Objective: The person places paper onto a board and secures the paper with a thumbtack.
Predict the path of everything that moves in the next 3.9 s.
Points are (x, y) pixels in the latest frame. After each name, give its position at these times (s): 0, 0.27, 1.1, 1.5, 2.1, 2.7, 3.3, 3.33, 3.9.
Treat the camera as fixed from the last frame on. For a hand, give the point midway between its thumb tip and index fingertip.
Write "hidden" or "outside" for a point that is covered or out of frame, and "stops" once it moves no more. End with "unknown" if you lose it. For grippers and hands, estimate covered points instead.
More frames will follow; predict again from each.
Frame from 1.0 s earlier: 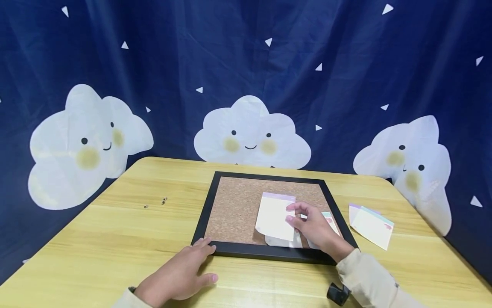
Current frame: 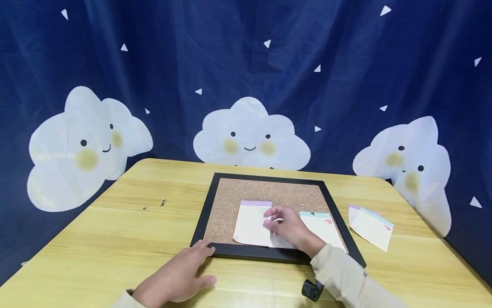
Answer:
purple-topped note paper: (253, 223) (250, 225) (243, 223) stops
right hand: (263, 222) (259, 225) (251, 229) stops

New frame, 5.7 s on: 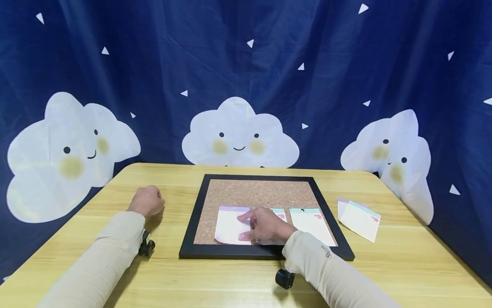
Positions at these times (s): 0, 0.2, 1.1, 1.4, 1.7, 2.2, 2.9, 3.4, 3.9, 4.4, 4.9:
left hand: (157, 204) (168, 198) (207, 192) (213, 194) (214, 196) (218, 198) (227, 201) (230, 205) stops

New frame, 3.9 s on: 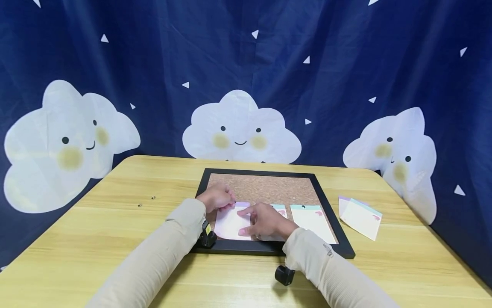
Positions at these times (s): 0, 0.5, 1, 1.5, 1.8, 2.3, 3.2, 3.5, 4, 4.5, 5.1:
left hand: (233, 203) (233, 204) (231, 204) (232, 204) (234, 204) (233, 205) (232, 206) (231, 206) (227, 205) (225, 206) (218, 202)

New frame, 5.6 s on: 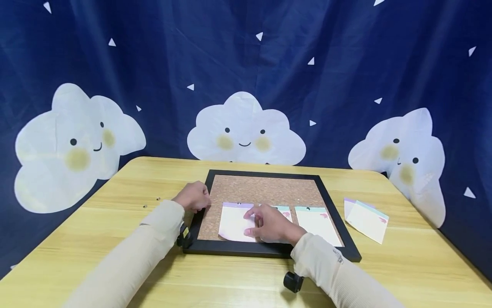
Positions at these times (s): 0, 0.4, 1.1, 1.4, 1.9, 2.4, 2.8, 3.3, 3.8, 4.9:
left hand: (205, 204) (201, 217) (195, 259) (195, 264) (197, 265) unknown
right hand: (243, 227) (245, 226) (254, 228) (265, 224) (288, 216) (314, 208) (339, 207) (359, 211) (368, 216) (368, 220)

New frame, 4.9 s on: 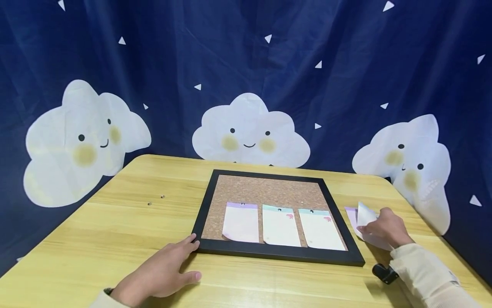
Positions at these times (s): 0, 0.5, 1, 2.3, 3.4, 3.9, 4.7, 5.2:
teal-topped note paper with heart: (371, 221) (372, 221) (372, 218) (364, 204) (342, 199) (335, 197) (328, 196) (323, 194)
right hand: (371, 225) (374, 227) (374, 223) (372, 207) (354, 203) (345, 201) (337, 201) (333, 199)

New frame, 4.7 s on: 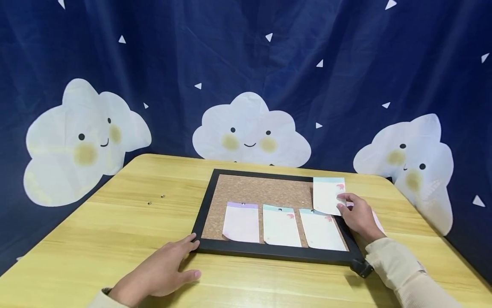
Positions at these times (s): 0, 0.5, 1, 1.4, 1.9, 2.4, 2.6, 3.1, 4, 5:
teal-topped note paper with heart: (329, 196) (324, 194) (318, 195) (315, 194) (313, 194) stops
right hand: (338, 201) (334, 199) (325, 202) (323, 200) (321, 201) (319, 202) (319, 202) (319, 202) (317, 203) (318, 206)

